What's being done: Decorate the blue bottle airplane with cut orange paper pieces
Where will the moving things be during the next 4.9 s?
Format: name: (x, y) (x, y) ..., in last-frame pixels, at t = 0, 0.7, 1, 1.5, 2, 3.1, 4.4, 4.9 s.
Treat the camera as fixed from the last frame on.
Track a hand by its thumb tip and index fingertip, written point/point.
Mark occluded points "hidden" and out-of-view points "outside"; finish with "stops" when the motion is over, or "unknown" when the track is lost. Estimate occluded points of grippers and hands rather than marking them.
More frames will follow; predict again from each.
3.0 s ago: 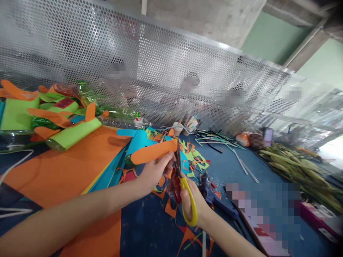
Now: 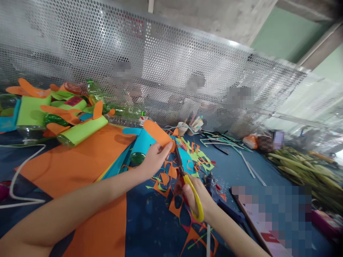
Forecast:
yellow and red scissors: hidden (185, 180) (185, 180) (186, 180) (186, 179) (185, 176) (195, 170) (190, 181)
oblong orange paper cutout: (159, 134) (159, 134) (160, 134) (161, 134) (161, 135) (163, 133) (176, 167) (177, 161)
left hand: (173, 143)/(167, 157) (174, 144)/(168, 156) (175, 145)/(168, 156) (174, 145)/(169, 156) (173, 143)/(167, 153) (172, 143)/(169, 148) (180, 154)/(180, 158) (177, 146)/(179, 149)

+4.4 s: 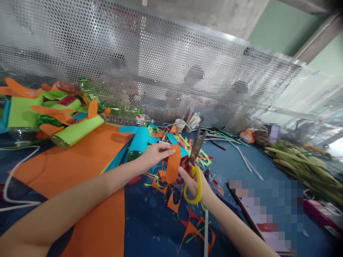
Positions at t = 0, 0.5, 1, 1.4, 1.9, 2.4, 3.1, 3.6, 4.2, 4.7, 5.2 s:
yellow and red scissors: (192, 166) (187, 177) (188, 176) (188, 175) (188, 174) (186, 167) (180, 179) (183, 180) stops
oblong orange paper cutout: (173, 163) (173, 158) (175, 160) (176, 160) (176, 160) (172, 156) (170, 158) (181, 161) (183, 161) (182, 155) (182, 155)
left hand: (177, 151)/(177, 155) (174, 143)/(175, 146) (175, 145)/(174, 150) (175, 145)/(175, 151) (175, 144)/(176, 149) (171, 142)/(172, 145) (170, 143)/(171, 151) (179, 154)/(180, 162) (182, 167)/(185, 162) (181, 163)/(180, 162) (182, 162)/(180, 161)
right hand: (178, 166)/(182, 170) (180, 173)/(179, 191) unknown

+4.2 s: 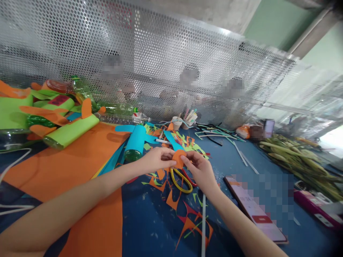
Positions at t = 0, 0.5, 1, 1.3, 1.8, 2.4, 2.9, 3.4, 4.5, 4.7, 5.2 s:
oblong orange paper cutout: (179, 158) (178, 152) (179, 152) (178, 150) (177, 149) (175, 153) (161, 172) (162, 167) stops
rectangular orange paper sheet: (98, 223) (98, 223) (98, 223) (98, 223) (98, 223) (98, 223) (98, 223) (93, 235) (135, 228) stops
left hand: (178, 164)/(182, 159) (178, 160)/(177, 159) (178, 159)/(177, 158) (177, 158)/(176, 157) (175, 157)/(177, 155) (171, 162)/(173, 148) (154, 168)/(155, 162) (112, 200)/(119, 194) (151, 193)/(152, 194) (150, 191)/(154, 184) (151, 195)/(155, 190)
right hand: (182, 156)/(182, 159) (179, 158)/(179, 159) (178, 159)/(181, 163) (179, 157)/(179, 162) (180, 157)/(180, 161) (176, 161)/(179, 157) (165, 174)/(168, 172) (166, 172)/(166, 169) (155, 191)/(154, 186) (157, 190)/(156, 191) (155, 197)/(155, 199)

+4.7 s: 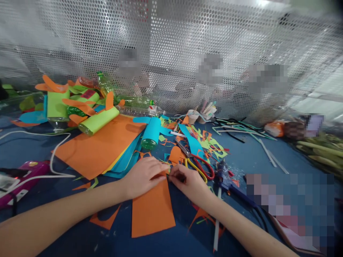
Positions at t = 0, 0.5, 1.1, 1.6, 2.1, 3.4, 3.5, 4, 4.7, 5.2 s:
yellow and red scissors: (193, 160) (193, 160) (193, 160) (193, 160) (193, 160) (191, 161) (191, 161) (199, 151) (195, 163) (193, 164)
small rounded orange paper piece: (185, 120) (185, 120) (185, 120) (185, 120) (183, 121) (176, 152) (176, 151) (173, 145) (173, 132) (174, 135)
rectangular orange paper sheet: (152, 205) (151, 205) (133, 183) (142, 177) stops
left hand: (165, 176)/(169, 171) (166, 180)/(170, 176) (144, 158)/(146, 164) (187, 128)/(186, 125) (187, 117)/(184, 116) (182, 154)/(181, 154) (179, 150)/(180, 152) (180, 149)/(178, 146) (180, 135)/(179, 131) (181, 139)/(181, 134)
right hand: (172, 177)/(170, 177) (169, 183)/(169, 184) (178, 169)/(174, 169) (177, 171)/(174, 173) (177, 172)/(174, 173) (190, 159)/(198, 161) (192, 164)/(199, 164) (189, 155)/(192, 156) (191, 161)/(187, 168) (187, 163)/(185, 169)

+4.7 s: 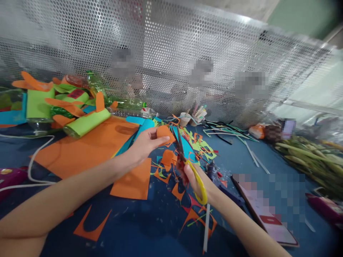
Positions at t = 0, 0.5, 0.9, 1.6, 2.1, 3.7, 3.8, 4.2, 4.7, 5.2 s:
small rounded orange paper piece: (165, 135) (166, 138) (166, 139) (165, 139) (164, 139) (171, 139) stops
left hand: (171, 138)/(171, 134) (173, 142)/(173, 138) (173, 142)/(173, 138) (173, 143)/(174, 139) (173, 143)/(173, 140) (173, 140)/(170, 138) (171, 139)/(171, 138) (172, 141)/(171, 141) stops
right hand: (183, 164)/(179, 171) (179, 167)/(177, 173) (178, 168)/(177, 173) (178, 167)/(186, 176) (177, 167)/(186, 177) (195, 154)/(185, 168) (188, 165)/(185, 180) (183, 168)/(183, 179) (182, 167)/(183, 178) (181, 167)/(185, 175)

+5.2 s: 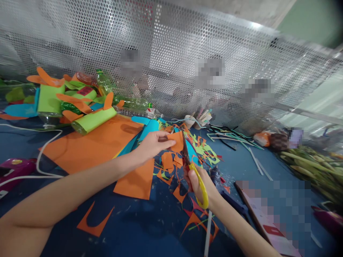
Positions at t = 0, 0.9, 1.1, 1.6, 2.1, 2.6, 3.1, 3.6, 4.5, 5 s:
yellow and red scissors: (191, 168) (195, 159) (187, 165) (180, 157) (180, 157) (180, 157) (180, 157) (183, 164) (189, 164) (196, 164)
small rounded orange paper piece: (176, 141) (175, 145) (175, 154) (174, 171) (173, 175) (171, 172) (171, 163) (167, 159) (182, 134) (184, 139)
left hand: (178, 143)/(177, 143) (175, 141)/(177, 144) (175, 150)/(176, 151) (173, 170)/(171, 166) (164, 162)/(164, 160) (165, 169)/(168, 171) (169, 167)/(167, 168) (168, 157)/(165, 155) (182, 133)/(183, 133) (184, 137)/(184, 137)
right hand: (186, 169)/(189, 178) (187, 161)/(193, 170) (187, 164)/(192, 164) (177, 171)/(182, 170) (177, 171)/(182, 171) (175, 169)/(180, 170) (185, 161)/(189, 164) (186, 167)/(194, 172) unknown

